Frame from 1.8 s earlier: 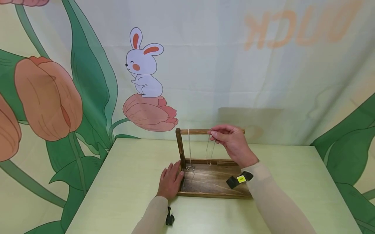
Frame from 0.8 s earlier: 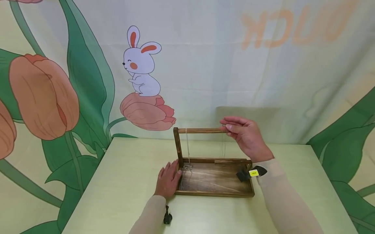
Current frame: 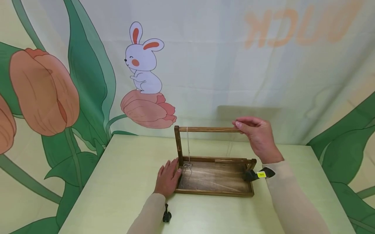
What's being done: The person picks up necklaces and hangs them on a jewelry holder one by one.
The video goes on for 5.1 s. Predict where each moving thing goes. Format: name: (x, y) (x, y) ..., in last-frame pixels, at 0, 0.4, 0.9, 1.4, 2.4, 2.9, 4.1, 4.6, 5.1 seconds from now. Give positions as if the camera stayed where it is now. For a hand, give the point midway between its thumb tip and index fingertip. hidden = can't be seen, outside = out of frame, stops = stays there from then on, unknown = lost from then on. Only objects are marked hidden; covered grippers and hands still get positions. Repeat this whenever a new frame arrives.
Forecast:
thin chain necklace with small pendant: (232, 143) (236, 143) (238, 143) (241, 143) (239, 143) (237, 143) (231, 143) (229, 143) (228, 143)
right hand: (226, 120) (229, 122) (232, 121) (238, 120) (235, 119) (232, 119) (227, 119) (224, 119) (223, 119)

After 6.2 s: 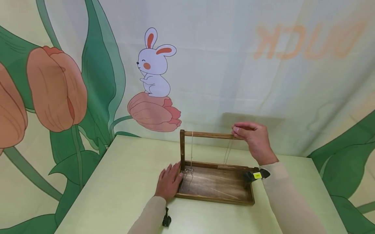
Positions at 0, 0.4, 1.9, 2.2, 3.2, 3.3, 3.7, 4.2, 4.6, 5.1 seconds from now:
thin chain necklace with small pendant: (228, 150) (226, 150) (223, 149) (222, 149) (219, 149) (219, 149) (218, 149) (216, 149) (215, 149) (211, 148)
right hand: (224, 125) (224, 125) (220, 124) (219, 124) (215, 125) (215, 125) (214, 125) (213, 125) (211, 124) (208, 125)

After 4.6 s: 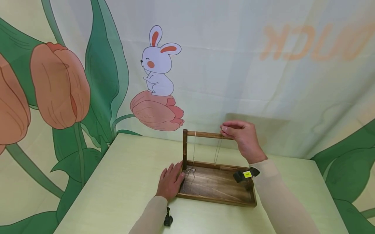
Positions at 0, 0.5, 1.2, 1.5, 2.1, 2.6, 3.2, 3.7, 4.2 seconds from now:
thin chain necklace with small pendant: (218, 150) (214, 149) (213, 149) (212, 149) (209, 150) (209, 151) (207, 153) stops
right hand: (215, 125) (212, 125) (209, 126) (208, 126) (205, 126) (204, 128) (203, 131) (204, 133) (204, 137)

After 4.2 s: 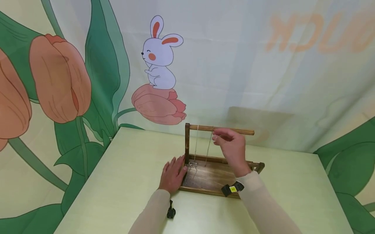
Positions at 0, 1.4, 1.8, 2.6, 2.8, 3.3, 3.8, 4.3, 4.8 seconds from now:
right hand: (206, 132) (186, 166) (184, 172) (182, 173) (182, 174) (184, 176) (185, 170) (184, 167) (186, 165)

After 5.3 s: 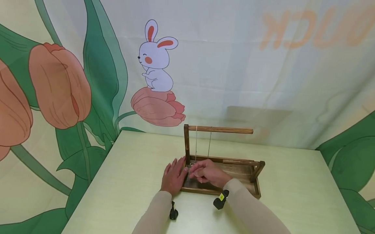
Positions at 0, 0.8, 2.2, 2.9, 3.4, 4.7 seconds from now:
silver chain necklace with dark bead pendant: (192, 170) (193, 170) (197, 168) (198, 164) (201, 159) (210, 157)
right hand: (187, 167) (188, 157) (190, 143) (192, 141) (195, 139) (204, 134)

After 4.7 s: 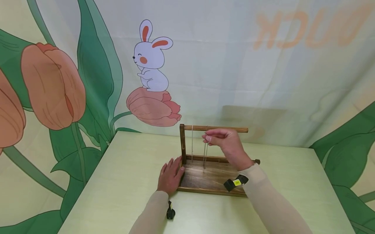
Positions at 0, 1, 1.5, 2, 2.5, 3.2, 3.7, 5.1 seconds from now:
silver chain necklace with dark bead pendant: (206, 156) (213, 152) (218, 150) (224, 149) (229, 147) (230, 146) (236, 146) (244, 146)
right hand: (199, 133) (208, 129) (213, 129) (218, 129) (222, 128) (225, 127) (230, 126) (239, 126)

